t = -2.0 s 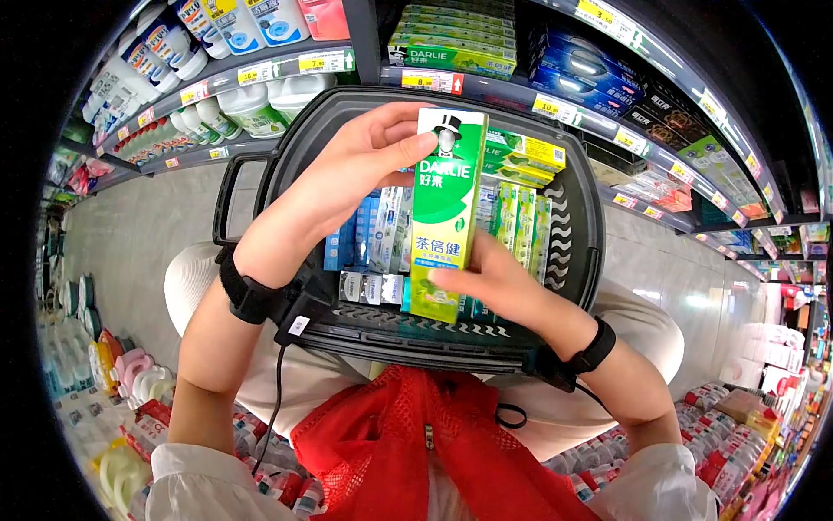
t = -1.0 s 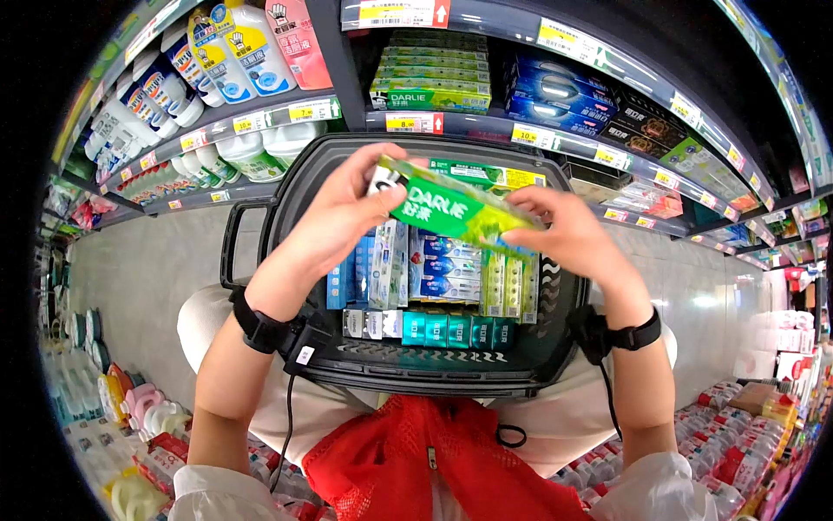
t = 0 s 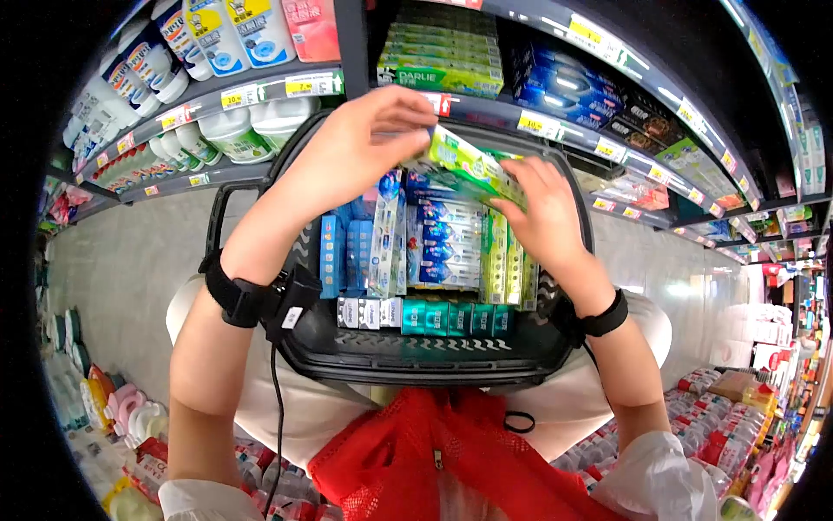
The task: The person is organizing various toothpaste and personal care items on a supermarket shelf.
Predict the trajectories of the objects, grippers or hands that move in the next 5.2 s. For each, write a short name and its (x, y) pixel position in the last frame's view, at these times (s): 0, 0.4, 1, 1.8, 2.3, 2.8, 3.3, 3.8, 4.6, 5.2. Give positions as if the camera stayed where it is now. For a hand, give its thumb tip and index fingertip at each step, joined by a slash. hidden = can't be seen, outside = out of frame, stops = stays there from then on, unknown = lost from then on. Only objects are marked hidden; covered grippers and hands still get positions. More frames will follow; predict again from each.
green Darlie toothpaste box: (474, 169) (441, 55) hidden hidden (446, 28) stops
green Darlie toothpaste box: (495, 255) (495, 255) (495, 255) (495, 255) (495, 255) (495, 255) (500, 250) (415, 182) (485, 198) (469, 162)
left hand: (424, 139)/(431, 106) (273, 29)/(300, 28) (285, 26)/(315, 34) (317, 29)/(347, 43) (413, 113)/(419, 117) (509, 248)/(479, 234) (512, 242)/(502, 233) (419, 152)/(423, 152) (417, 143)/(429, 159) (386, 122)/(400, 123)
right hand: (501, 200)/(503, 162) (484, 67)/(477, 38) unknown

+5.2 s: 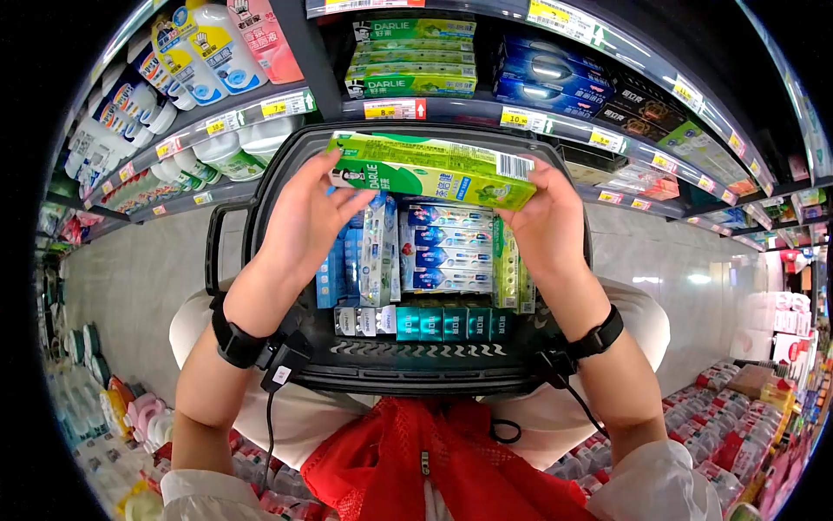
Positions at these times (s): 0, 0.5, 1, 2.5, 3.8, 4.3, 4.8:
green Darlie toothpaste box: (432, 171) (385, 167) (420, 148) (449, 193) (456, 199) stops
left hand: (328, 147)/(352, 142) (327, 142)/(353, 132) (327, 134)/(365, 131) (373, 164)/(385, 169) (379, 185)/(388, 194) stops
right hand: (536, 167)/(516, 153) (448, 221)/(455, 167) (535, 136)/(505, 144) (547, 169)/(512, 166) (556, 174)/(521, 168) stops

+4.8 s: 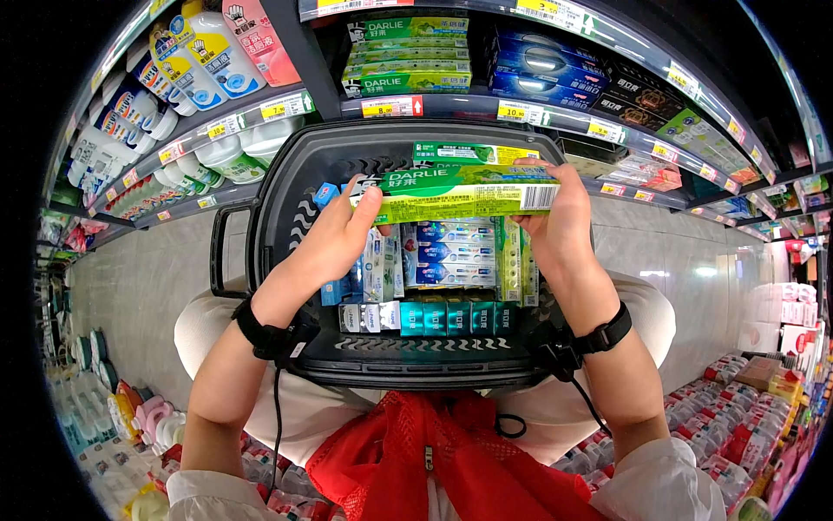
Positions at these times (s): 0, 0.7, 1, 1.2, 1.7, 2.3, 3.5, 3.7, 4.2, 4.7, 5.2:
green Darlie toothpaste box: (454, 191) (447, 164) (447, 153) (429, 166) (409, 119) (393, 33) (408, 35) stops
green Darlie toothpaste box: (510, 260) (510, 260) (510, 260) (510, 260) (510, 260) (510, 260) (510, 260) (510, 260) (507, 247) (503, 244) (399, 165)
left hand: (378, 183)/(388, 188) (382, 199)/(365, 115) (372, 184)/(365, 127) (381, 187)/(377, 142) (226, 100)/(233, 72) (146, 106)/(172, 88) (210, 94)/(236, 85) (342, 169)/(355, 161) (530, 240)/(500, 219) (508, 231)/(508, 216) (357, 126)/(390, 118)
right hand: (552, 163)/(518, 157) (532, 139)/(528, 114) (523, 154)/(531, 107) (501, 190)/(495, 146) (459, 134)/(444, 94) (412, 35)/(407, 9) (484, 131)/(487, 108) (549, 176)/(555, 160) (610, 189)/(616, 183) (595, 173)/(597, 165) (440, 232)/(426, 216)

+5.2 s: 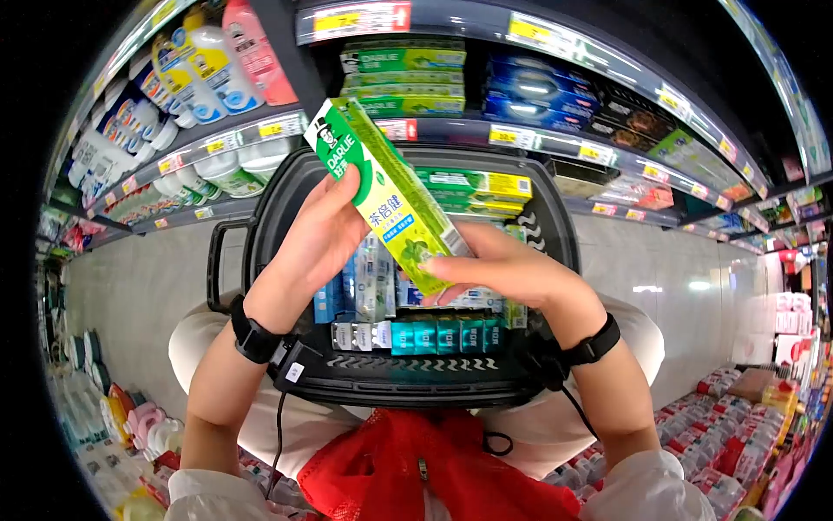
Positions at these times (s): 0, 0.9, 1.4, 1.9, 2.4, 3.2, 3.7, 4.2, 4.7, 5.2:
green Darlie toothpaste box: (388, 198) (415, 164) (429, 195) (422, 205) (423, 206) (420, 203) (427, 192) (398, 193) (383, 80) (391, 70)
left hand: (348, 159)/(381, 148) (303, 143)/(341, 148) (294, 165)/(326, 160) (276, 157)/(319, 197) (282, 162)/(322, 200) (280, 154)/(321, 197) (305, 154)/(337, 176) (349, 219)/(354, 163) (168, 115)/(182, 90) (163, 101)/(182, 82)
right hand: (426, 265)/(414, 246) (518, 162)/(498, 143) (551, 169)/(502, 203) (556, 169)/(497, 211) (560, 168)/(500, 209) (548, 170)/(493, 212) (556, 163)/(498, 175) (442, 218)/(441, 172) (415, 85)/(406, 56) (417, 70)/(406, 48)

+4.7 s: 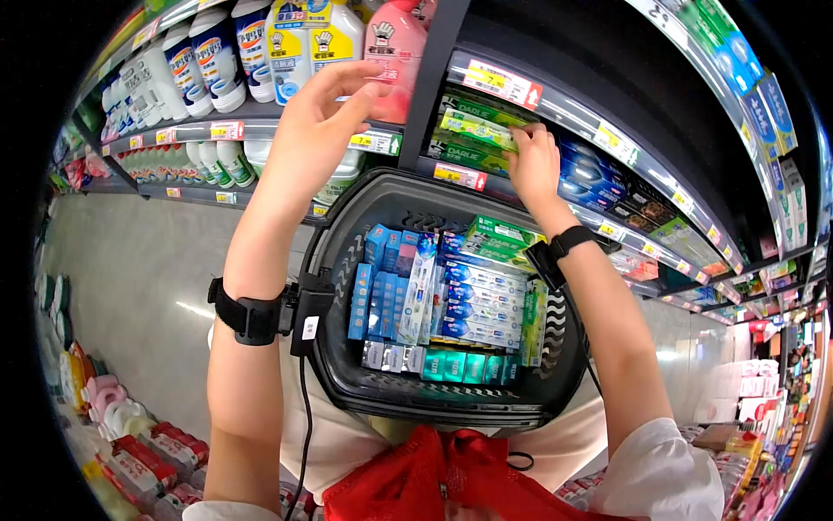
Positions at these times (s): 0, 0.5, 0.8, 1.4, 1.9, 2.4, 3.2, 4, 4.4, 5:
green Darlie toothpaste box: (534, 323) (534, 323) (534, 323) (534, 323) (534, 323) (538, 324) (479, 239) (527, 231) (536, 249) (493, 239)
left hand: (374, 82)/(380, 66) (374, 64)/(386, 58) (398, 79)/(408, 70) (423, 107)/(430, 102) (477, 330)/(484, 318) (560, 335)/(574, 332) (489, 203)/(492, 203) (487, 178)/(498, 203) (503, 233)/(482, 238) (526, 246)/(517, 220)
right hand: (511, 150)/(513, 124) (506, 135)/(502, 113) (514, 137)/(503, 119) (532, 165)/(534, 148) (572, 283)/(576, 279) (601, 309)/(601, 301) (523, 285)/(516, 259) (622, 239)/(584, 233) (636, 232)/(598, 231) (569, 246)/(547, 234)

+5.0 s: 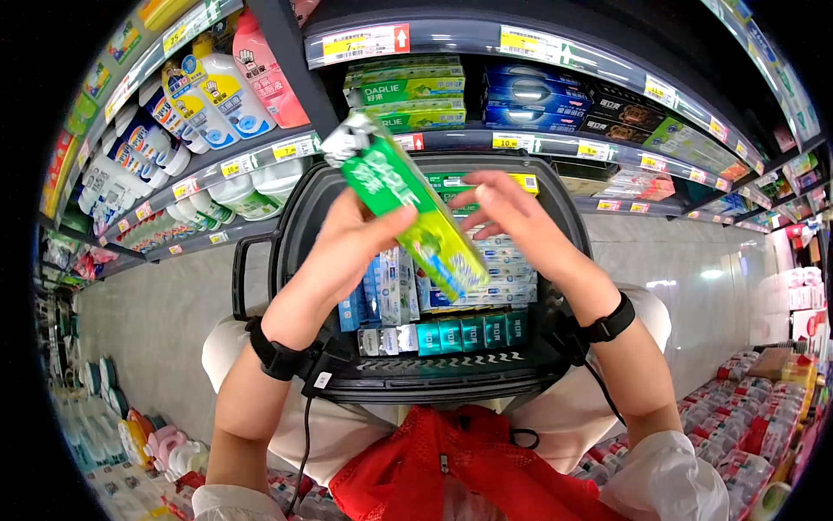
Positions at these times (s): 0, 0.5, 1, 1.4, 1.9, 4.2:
green Darlie toothpaste box: (407, 204) (390, 176) (454, 190) (442, 215) (445, 230) hidden
left hand: (413, 206)/(410, 178) (353, 164)/(373, 153) (401, 197)/(394, 170) (388, 223)/(387, 183) (371, 195)/(388, 194) unknown
right hand: (480, 186)/(466, 179) (477, 186)/(467, 179) (555, 141)/(503, 152) (530, 153)/(484, 171) (527, 167)/(484, 195) unknown

